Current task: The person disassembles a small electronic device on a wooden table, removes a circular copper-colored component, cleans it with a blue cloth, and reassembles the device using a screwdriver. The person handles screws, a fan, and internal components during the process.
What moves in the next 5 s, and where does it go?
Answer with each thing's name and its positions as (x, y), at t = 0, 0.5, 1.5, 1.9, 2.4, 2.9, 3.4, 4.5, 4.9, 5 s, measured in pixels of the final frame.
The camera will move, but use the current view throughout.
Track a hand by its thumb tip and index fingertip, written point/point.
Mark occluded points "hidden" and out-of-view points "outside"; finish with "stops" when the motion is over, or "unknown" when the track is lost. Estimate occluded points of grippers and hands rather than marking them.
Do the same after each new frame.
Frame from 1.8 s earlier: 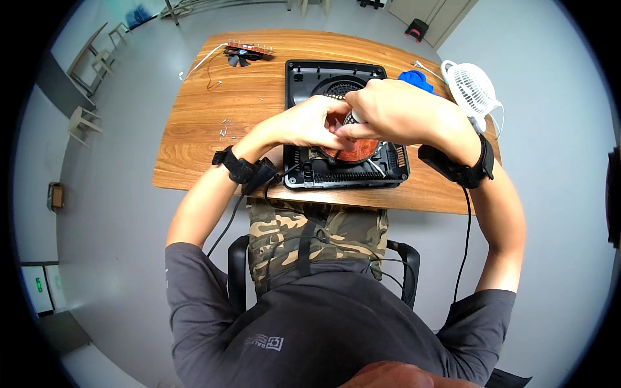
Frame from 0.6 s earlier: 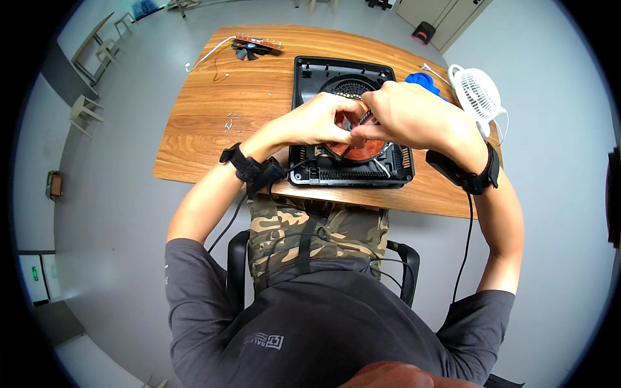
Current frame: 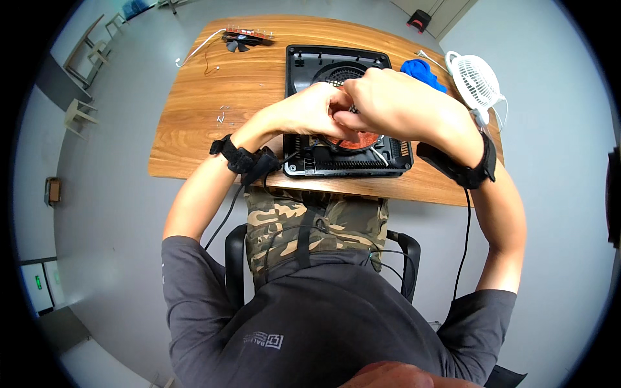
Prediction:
red and white screwdriver: (351, 111) (352, 121) (358, 122) (359, 118) (361, 122) (359, 124) (359, 122) (362, 120) (356, 126) (355, 127)
left hand: (348, 137)/(351, 126) (311, 138)/(343, 118) (321, 131)/(338, 126) (323, 132)/(338, 128) stops
right hand: (343, 116)/(358, 104) (344, 107)/(377, 102) (354, 107)/(382, 102) (349, 106)/(383, 96) (358, 113)/(380, 94) (356, 114)/(381, 99) (370, 113)/(383, 99) (362, 113)/(370, 93) (357, 121)/(373, 108) (346, 118)/(378, 114)

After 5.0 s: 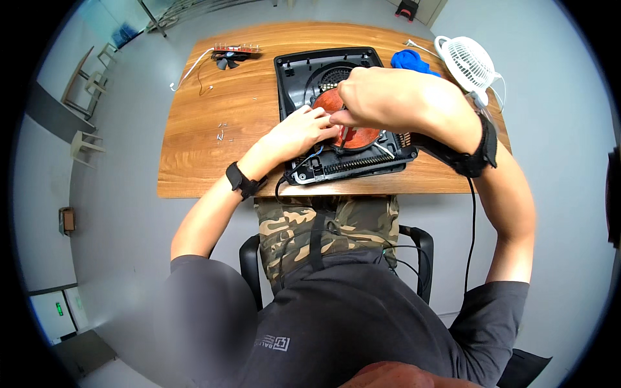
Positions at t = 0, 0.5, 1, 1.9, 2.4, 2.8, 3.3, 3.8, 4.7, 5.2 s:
red and white screwdriver: (346, 126) (348, 123) (351, 123) (369, 71) (366, 74) (364, 70) (372, 76) (373, 76) (395, 56) (403, 54)
small silver screw: hidden hidden hidden hidden hidden hidden hidden (257, 90) (351, 88) (356, 84)
left hand: (322, 136)/(335, 133) (318, 137)/(334, 135) (318, 137)/(336, 133) (323, 136)/(337, 128) (324, 137)/(336, 130) (295, 121)/(305, 107) (254, 99)/(256, 95) (256, 90)/(255, 86) (347, 90)/(347, 86) (355, 88)/(352, 85)
right hand: (336, 119)/(368, 110) (347, 126)/(359, 103) (351, 127)/(373, 100) (376, 57)/(413, 56) (377, 63)/(398, 57) (374, 60)/(397, 53) (379, 66)/(396, 62) (383, 64)/(398, 61) (405, 45)/(418, 48) (413, 45)/(429, 50)

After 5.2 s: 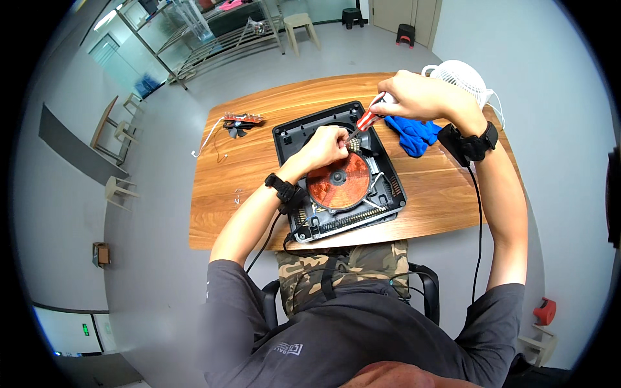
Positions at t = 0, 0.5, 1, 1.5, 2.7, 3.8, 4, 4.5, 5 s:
red and white screwdriver: (369, 117) (373, 119) (368, 119) (377, 119) (368, 126) (362, 126) (362, 125) (365, 126) (364, 130)
left hand: (344, 148)/(341, 145) (349, 147)/(346, 143) (351, 147)/(348, 143) (346, 165)/(351, 150) stops
right hand: (374, 108)/(395, 104) (378, 110)/(399, 107) (372, 115)/(378, 104) (382, 111)/(389, 103) (369, 118)/(377, 109) (358, 112)/(372, 101) (361, 114)/(366, 99) (360, 114)/(370, 101) (356, 117)/(365, 99)

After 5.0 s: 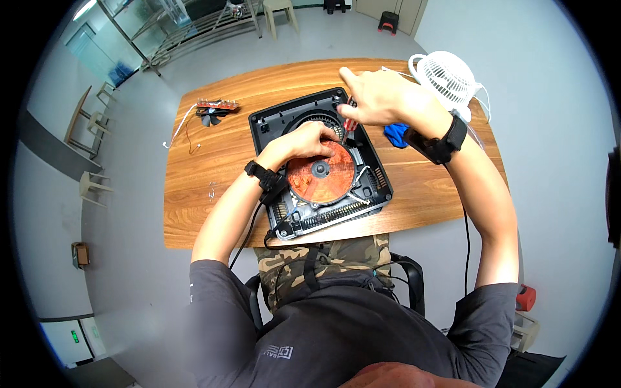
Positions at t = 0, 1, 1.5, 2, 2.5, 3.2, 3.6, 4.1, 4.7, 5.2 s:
right hand: (343, 106)/(353, 87) (334, 100)/(361, 101) (338, 107)/(355, 98) (342, 105)/(358, 99) (353, 115)/(356, 99) (346, 107)/(355, 96) (351, 110)/(348, 95) (341, 112)/(361, 99) (343, 116)/(368, 111) (350, 122)/(355, 106)

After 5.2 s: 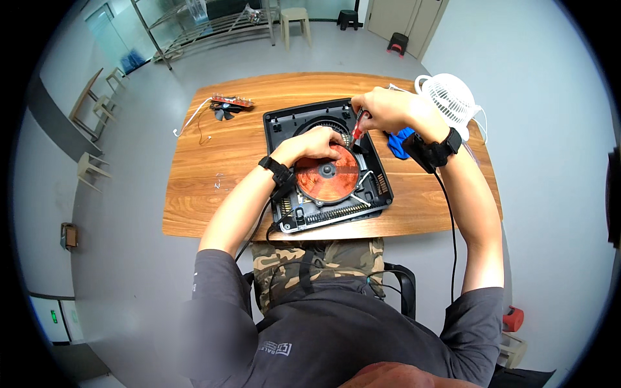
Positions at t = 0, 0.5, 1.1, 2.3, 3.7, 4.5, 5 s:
red and white screwdriver: (360, 126) (356, 128) (362, 126) (402, 127) (387, 154) (388, 157) (390, 161)
left hand: (339, 158)/(341, 146) (340, 156)/(342, 145) (337, 146)/(342, 143) (328, 141)/(335, 139) (214, 175)/(215, 169) (219, 143)/(217, 137) (219, 113)/(222, 104)
right hand: (359, 127)/(364, 115) (349, 119)/(367, 119) (354, 118)/(378, 115) (408, 119)/(416, 121) (392, 166)/(403, 159) (392, 164)/(405, 164) (410, 149)/(418, 147)

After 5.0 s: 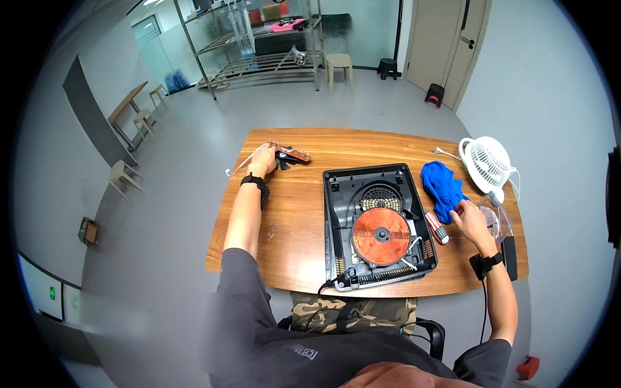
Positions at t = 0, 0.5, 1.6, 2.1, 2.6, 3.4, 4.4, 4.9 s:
blue cloth: (441, 190) (441, 190) (439, 189) (436, 186) (406, 155) (393, 189) (390, 199) (392, 184)
black cooling fan: (284, 160) (284, 160) (293, 166) (307, 147) (372, 154) (381, 182) (386, 195) (383, 188)
left hand: (271, 159)/(275, 150) (277, 163)/(284, 149) (285, 164)/(289, 162) (296, 145)/(310, 145) (361, 149)/(375, 140) (372, 185)/(379, 182) (372, 200)/(378, 192) (365, 190)/(366, 174)
right hand: (453, 213)/(460, 211) (444, 206)/(450, 203) (430, 199)/(430, 176) (433, 193)/(430, 173) (410, 143)/(419, 119) (394, 168)/(402, 143) (389, 178)/(393, 151) (403, 157)/(409, 144)

